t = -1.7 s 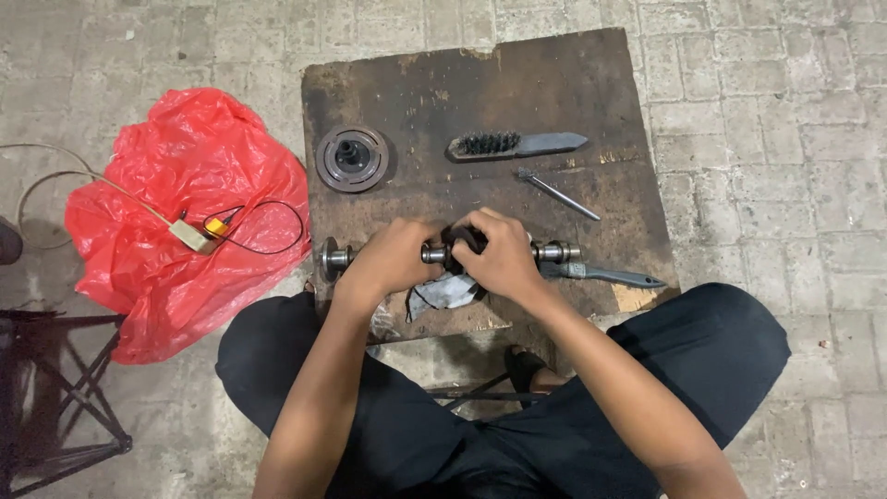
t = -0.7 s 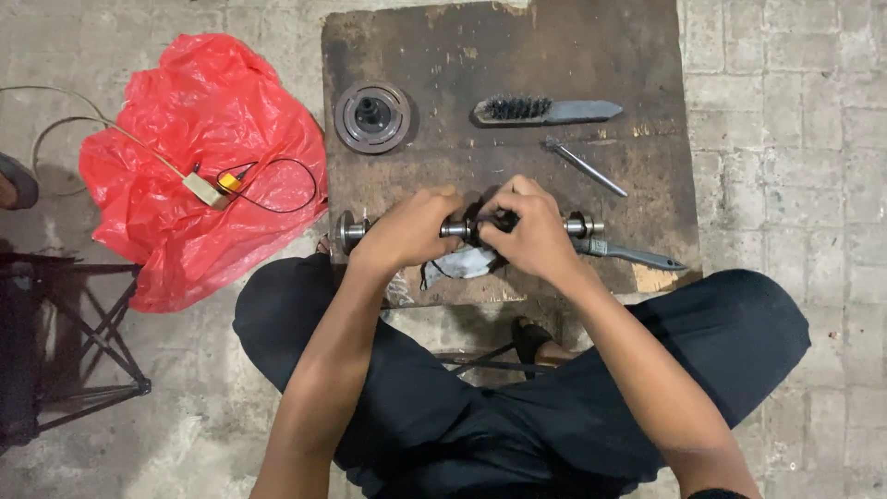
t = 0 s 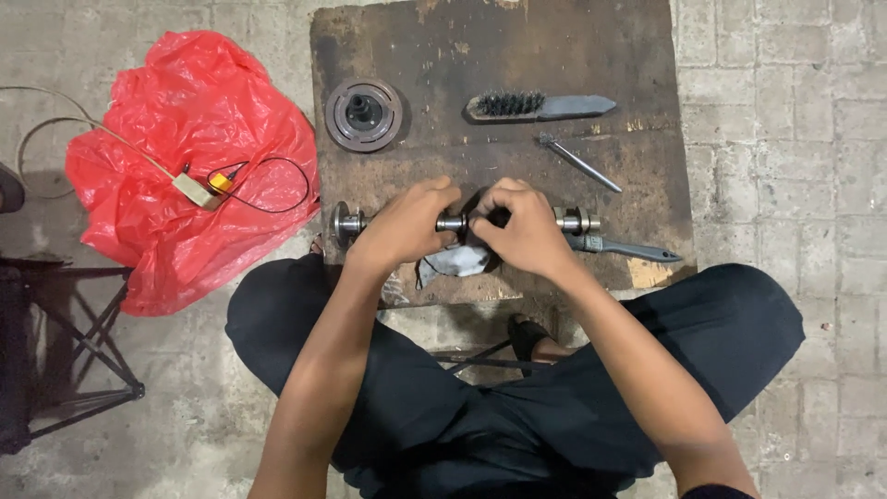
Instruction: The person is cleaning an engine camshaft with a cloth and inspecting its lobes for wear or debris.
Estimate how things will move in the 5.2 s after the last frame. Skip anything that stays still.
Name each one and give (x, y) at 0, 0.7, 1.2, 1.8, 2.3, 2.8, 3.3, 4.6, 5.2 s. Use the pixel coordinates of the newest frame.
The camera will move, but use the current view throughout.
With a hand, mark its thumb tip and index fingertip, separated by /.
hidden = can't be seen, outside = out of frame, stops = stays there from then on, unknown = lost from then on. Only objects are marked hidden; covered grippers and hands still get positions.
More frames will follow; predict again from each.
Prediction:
left hand: (451, 237)/(460, 201) (449, 235)/(451, 216) (450, 237)/(452, 209) (452, 238)/(456, 200) (450, 236)/(459, 194) (450, 238)/(460, 191) (451, 238)/(461, 183) stops
right hand: (480, 224)/(481, 219) (474, 215)/(475, 210) (469, 226)/(469, 216) (476, 213)/(481, 229) (469, 208)/(472, 206) (458, 230)/(463, 212) (459, 229)/(464, 214) stops

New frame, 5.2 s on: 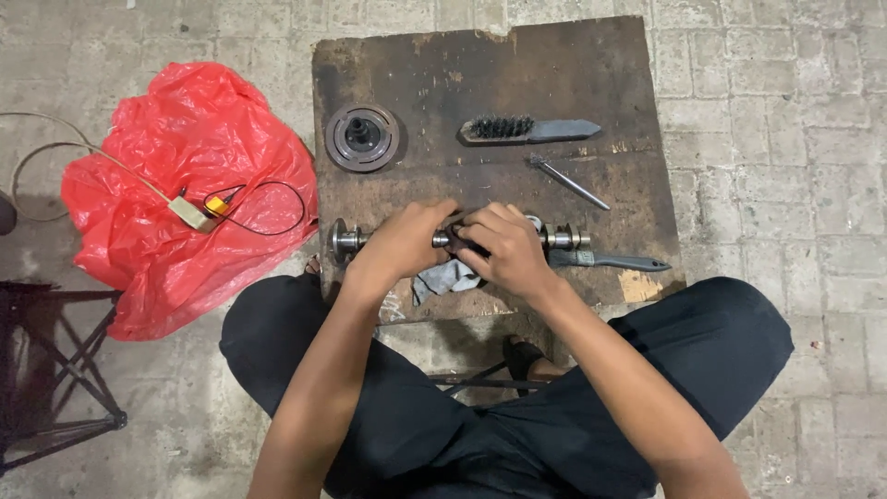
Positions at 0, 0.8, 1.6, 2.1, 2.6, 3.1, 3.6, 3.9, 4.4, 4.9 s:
dark piece of abrasive cloth: (466, 240) (467, 235) (468, 236) (469, 238) (466, 240) (469, 238) (528, 230) (540, 225) (532, 226) (513, 230)
left hand: (446, 256)/(453, 203) (447, 250)/(457, 205) (449, 252)/(458, 205) (448, 250)/(456, 205) (448, 251)/(456, 204) (447, 251)/(458, 207) (463, 256)/(454, 227) (464, 259)/(448, 236) (467, 259)/(447, 231) (461, 255)/(453, 227)
right hand: (452, 245)/(463, 237) (454, 243)/(466, 232) (449, 243)/(463, 230) (451, 243)/(463, 230) (451, 244)/(464, 237) (447, 258)/(470, 258) (504, 228)/(517, 222) (517, 224)/(521, 196) (520, 230)/(523, 221) (500, 240)/(506, 231)

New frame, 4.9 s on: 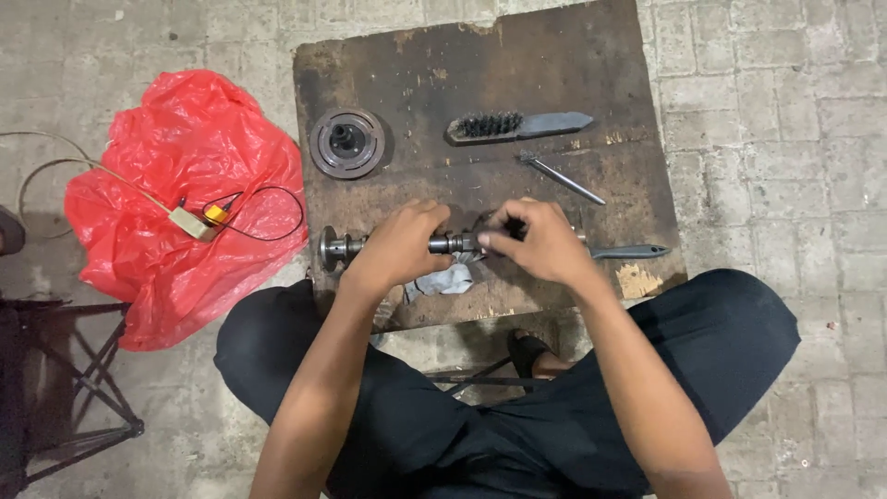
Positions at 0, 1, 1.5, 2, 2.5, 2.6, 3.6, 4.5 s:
left hand: (449, 259)/(440, 231) (448, 257)/(443, 221) (447, 258)/(442, 217) (444, 257)/(435, 233) (446, 255)/(439, 228) (445, 256)/(439, 229) (443, 259)/(434, 235) (446, 261)/(439, 211)
right hand: (488, 243)/(494, 232) (485, 252)/(493, 243) (484, 246)/(494, 240) (487, 240)/(496, 232) (490, 222)/(498, 219) (487, 233)/(495, 230) (482, 252)/(486, 232) (483, 253)/(483, 231)

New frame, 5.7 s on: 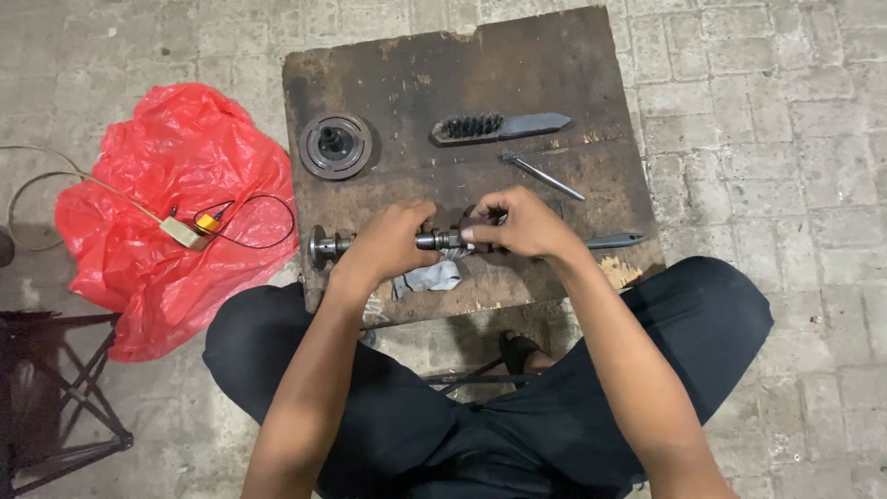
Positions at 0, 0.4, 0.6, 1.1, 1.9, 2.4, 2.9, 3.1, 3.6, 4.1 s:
right hand: (469, 241)/(474, 229) (467, 244)/(468, 208) (474, 229)/(475, 207) (475, 246)/(479, 238) (474, 249)/(488, 242) (480, 250)/(492, 244) (481, 252)/(493, 246) stops

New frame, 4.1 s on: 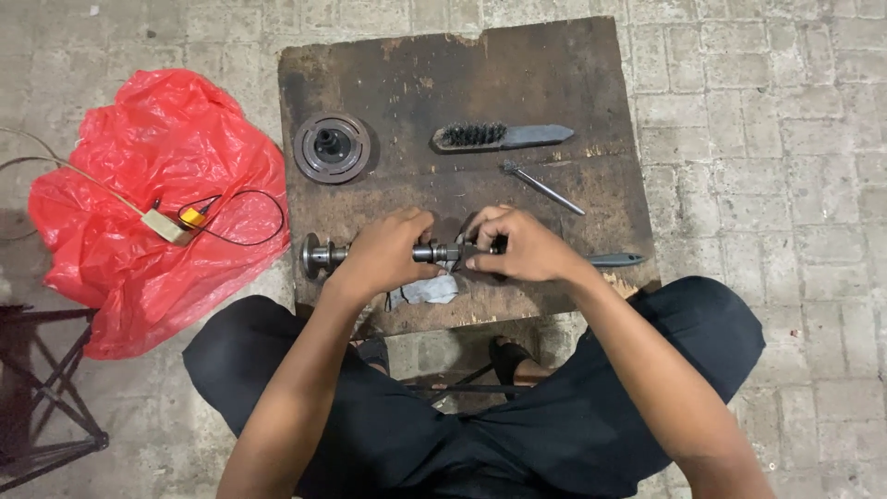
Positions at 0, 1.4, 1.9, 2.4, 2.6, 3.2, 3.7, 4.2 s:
dark piece of abrasive cloth: (481, 249) (488, 238) (493, 221) (505, 212) (496, 215) (489, 227) (519, 183) (486, 222)
left hand: (434, 270)/(422, 243) (432, 270)/(419, 244) (438, 260)/(422, 246) (444, 253)/(425, 233) (442, 243)/(423, 230) (442, 251)/(432, 224) stops
right hand: (470, 265)/(483, 259) (474, 242)/(486, 244) (484, 215)/(491, 230) (496, 200)/(500, 217) (486, 209)/(497, 221) (476, 233)/(491, 230) (518, 167)/(523, 180) (473, 228)/(490, 225)

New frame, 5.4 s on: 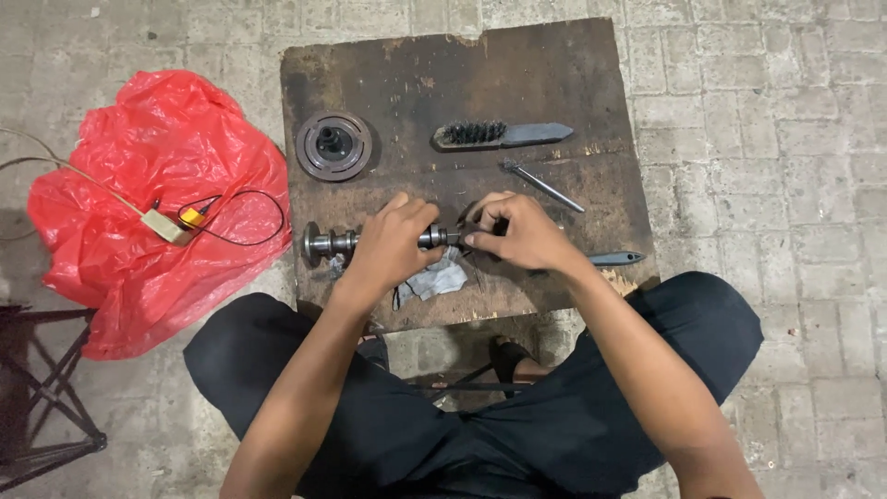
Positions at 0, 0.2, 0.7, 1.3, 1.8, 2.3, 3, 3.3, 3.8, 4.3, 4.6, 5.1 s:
right hand: (470, 241)/(485, 241) (470, 235)/(483, 235) (475, 216)/(488, 218) (477, 235)/(490, 237) (474, 224)/(485, 229) (475, 222)/(488, 228) (471, 250)/(478, 229) (466, 249)/(469, 232) (465, 251)/(470, 232) (467, 254)/(469, 229) (464, 247)/(468, 232) (467, 238)/(469, 231)

